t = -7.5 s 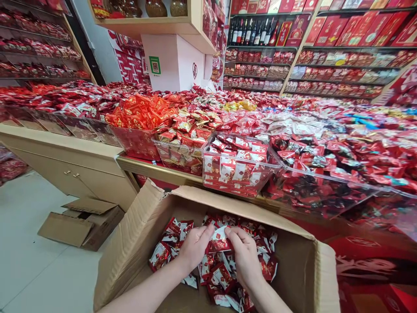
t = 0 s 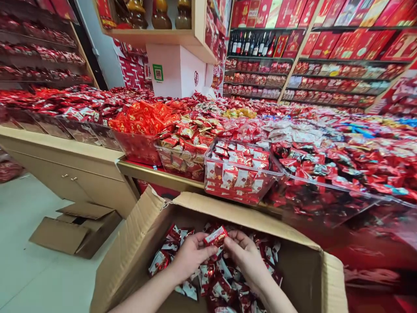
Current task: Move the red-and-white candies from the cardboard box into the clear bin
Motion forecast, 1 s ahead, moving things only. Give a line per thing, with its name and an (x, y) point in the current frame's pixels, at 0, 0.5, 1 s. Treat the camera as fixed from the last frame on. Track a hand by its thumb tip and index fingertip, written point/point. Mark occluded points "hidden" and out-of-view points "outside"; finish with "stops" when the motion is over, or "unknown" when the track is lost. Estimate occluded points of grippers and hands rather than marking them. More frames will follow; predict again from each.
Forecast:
right hand: (226, 236)/(225, 237) (229, 235)/(229, 240) (230, 239)/(232, 241)

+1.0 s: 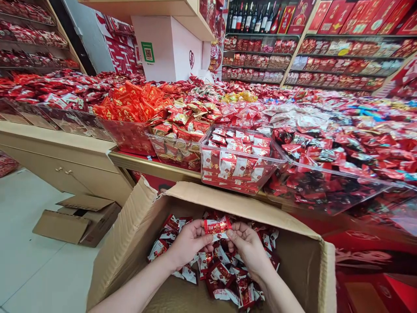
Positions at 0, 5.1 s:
left hand: (216, 237)/(214, 229) (206, 246)/(204, 250)

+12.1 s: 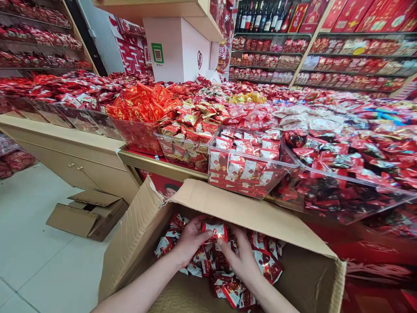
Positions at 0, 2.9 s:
red-and-white candy packet: (214, 231) (251, 135)
right hand: (222, 240)/(223, 225) (255, 137)/(249, 136)

